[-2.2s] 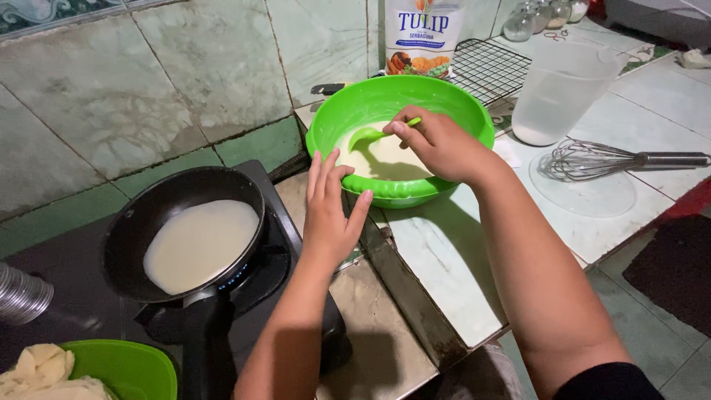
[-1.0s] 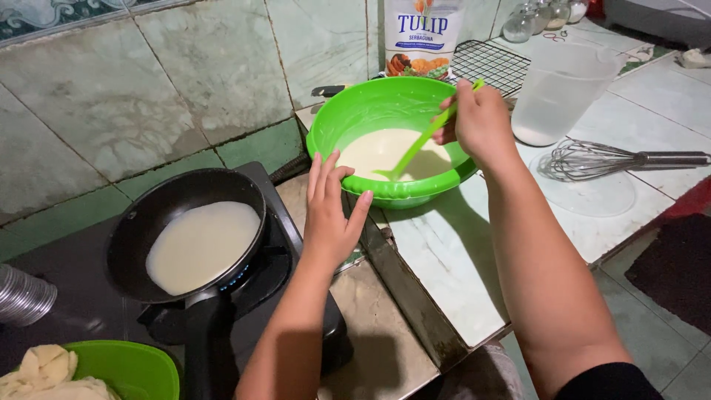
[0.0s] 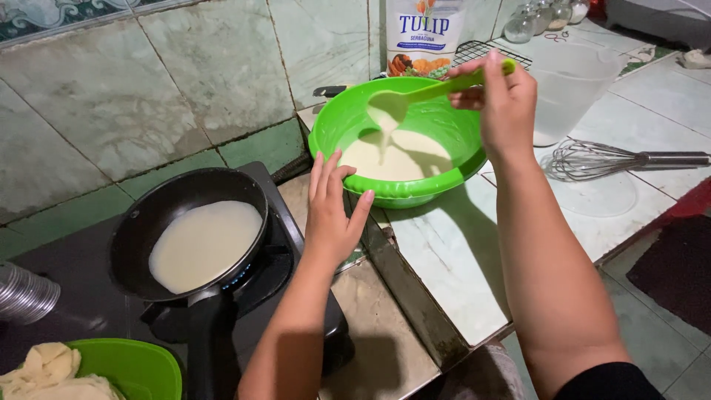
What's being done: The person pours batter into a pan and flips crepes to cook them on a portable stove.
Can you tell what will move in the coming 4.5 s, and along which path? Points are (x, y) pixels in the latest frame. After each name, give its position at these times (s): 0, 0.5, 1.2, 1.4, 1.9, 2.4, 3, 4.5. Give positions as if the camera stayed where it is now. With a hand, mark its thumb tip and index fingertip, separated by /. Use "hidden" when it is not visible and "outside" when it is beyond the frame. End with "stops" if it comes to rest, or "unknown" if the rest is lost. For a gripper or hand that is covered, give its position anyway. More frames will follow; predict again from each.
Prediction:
green plastic ladle: (431, 92) (405, 125) (416, 133) (440, 135) (423, 138) (432, 101) (397, 130) (384, 131)
right hand: (494, 53)/(466, 71) (409, 115)/(413, 116) (426, 98)/(424, 117) (449, 80)/(446, 107) (455, 97)/(440, 117) (501, 60)/(475, 76) (421, 118)/(416, 125) (397, 151)/(388, 142)

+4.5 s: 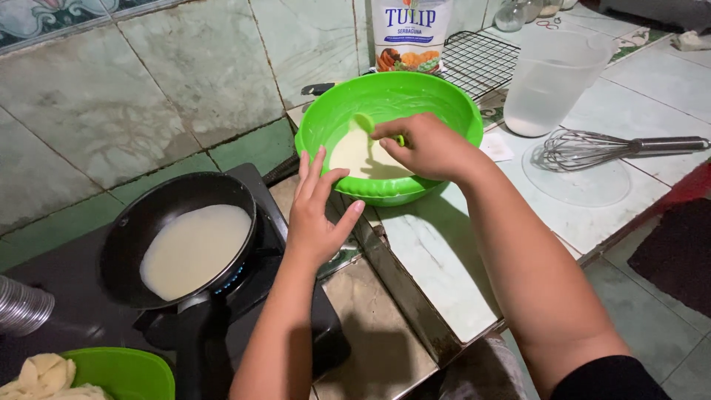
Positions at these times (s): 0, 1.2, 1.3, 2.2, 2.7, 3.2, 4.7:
green plastic ladle: (369, 127) (380, 116) (376, 119) (395, 119) (370, 123) (365, 151) (360, 143)
right hand: (383, 146)/(373, 138) (382, 134)/(382, 134) (382, 138)/(378, 139) (407, 112)/(402, 110) (387, 139)/(376, 134) (387, 142)/(374, 143) (387, 129)/(371, 134)

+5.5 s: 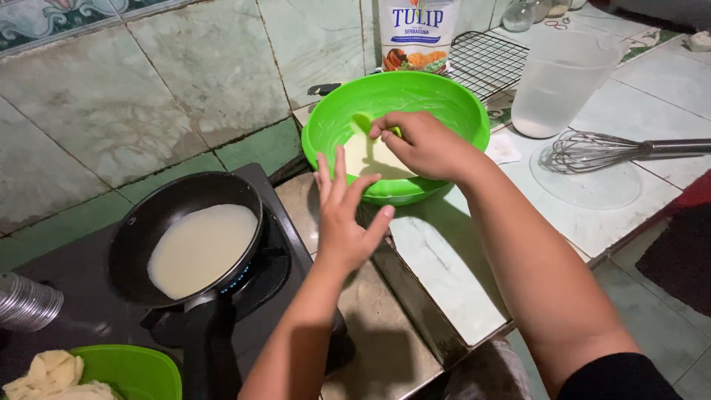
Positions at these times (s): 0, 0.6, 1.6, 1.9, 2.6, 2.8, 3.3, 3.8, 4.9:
green plastic ladle: (367, 126) (389, 134) (373, 151) (392, 127) (361, 148) (369, 158) (389, 116) (358, 146) (356, 150)
left hand: (390, 208)/(378, 177) (345, 183)/(289, 163) (351, 177)/(322, 155) (357, 171)/(328, 161) (323, 170)/(331, 157) (305, 166)/(316, 152) (364, 181)/(340, 165) (331, 170)/(339, 158) (355, 185)/(341, 165)
right hand: (383, 135)/(376, 132) (411, 114)/(400, 123) (396, 132)/(383, 142) (405, 112)/(404, 119) (384, 144)/(375, 149) (393, 144)/(383, 155) (397, 127)/(394, 130) (378, 149)/(370, 154) (377, 154)/(369, 159)

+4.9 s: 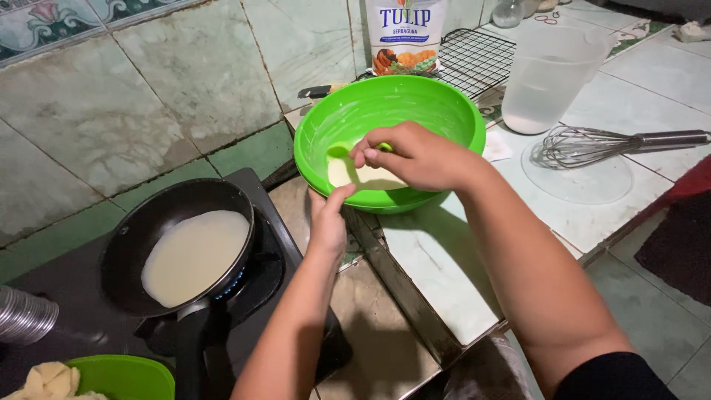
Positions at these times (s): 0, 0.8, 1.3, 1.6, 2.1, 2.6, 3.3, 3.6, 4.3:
green plastic ladle: (345, 151) (370, 116) (346, 135) (353, 152) (383, 107) (349, 126) (389, 106) (364, 121) (390, 108)
left hand: (347, 186)/(333, 167) (361, 183)/(345, 164) (355, 181)/(344, 157) (328, 172)/(324, 155) (359, 180)/(337, 165) (349, 179)/(339, 156) (369, 185)/(339, 163) (364, 186)/(347, 160) (365, 185)/(325, 168)
right hand: (366, 155)/(358, 160) (370, 142)/(368, 137) (359, 161)/(348, 158) (382, 149)/(373, 155) (382, 132)/(381, 131) (363, 153)/(352, 150) (391, 129)/(388, 130) (372, 148)/(365, 148) (399, 124)/(394, 125)

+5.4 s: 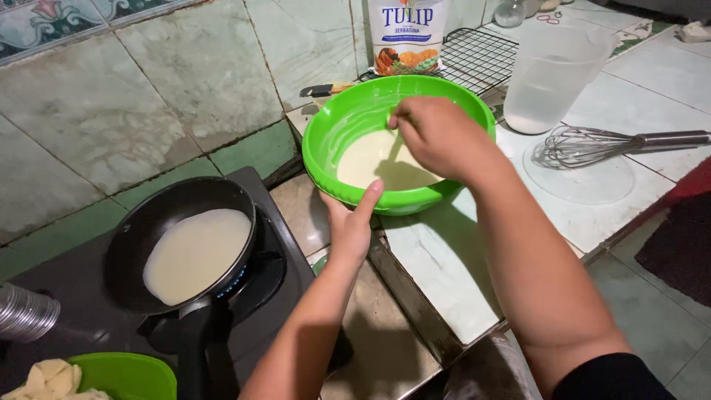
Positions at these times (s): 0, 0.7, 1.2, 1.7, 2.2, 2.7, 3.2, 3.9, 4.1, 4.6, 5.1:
green plastic ladle: (392, 116) (352, 148) (384, 120) (345, 143) (388, 108) (353, 122) (384, 114) (344, 133) (340, 143) (387, 108) (344, 138)
left hand: (373, 185)/(334, 167) (361, 188)/(342, 162) (366, 186)/(335, 169) (359, 187)/(339, 166) (352, 184)/(334, 163) (355, 184)/(341, 164) (349, 181)/(323, 165) (359, 186)/(329, 166) (351, 184)/(325, 162) (359, 187)/(321, 172) (359, 187)/(330, 167)
right hand: (403, 123)/(398, 124) (368, 158)/(362, 163) (394, 125)/(391, 127) (360, 163)/(353, 163) (391, 125)/(392, 125) (361, 151)/(356, 147) (397, 123)/(394, 125) (360, 157)/(351, 155) (363, 158)/(356, 159) (395, 130)/(391, 130) (364, 158)/(358, 160)

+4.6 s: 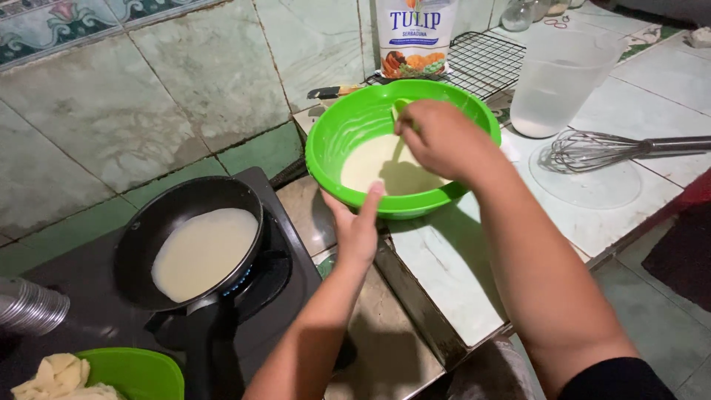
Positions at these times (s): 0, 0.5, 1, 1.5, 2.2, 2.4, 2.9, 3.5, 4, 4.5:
green plastic ladle: (398, 109) (355, 138) (399, 110) (360, 142) (389, 135) (375, 132) (371, 163) (379, 126) (380, 148) (379, 125)
left hand: (368, 187)/(330, 172) (368, 187)/(338, 167) (376, 188)/(340, 172) (367, 187)/(345, 165) (384, 198)/(346, 177) (380, 197)/(346, 175) (348, 188)/(335, 160) (375, 193)/(348, 174) (349, 180)/(339, 158) (371, 188)/(346, 168)
right hand: (405, 131)/(401, 131) (374, 158)/(368, 160) (404, 133)/(401, 133) (378, 158)/(370, 159) (402, 147)/(392, 145) (385, 157)/(376, 156) (397, 154)/(386, 161) (380, 148)/(379, 146) (404, 138)/(396, 145) (385, 141)/(381, 140)

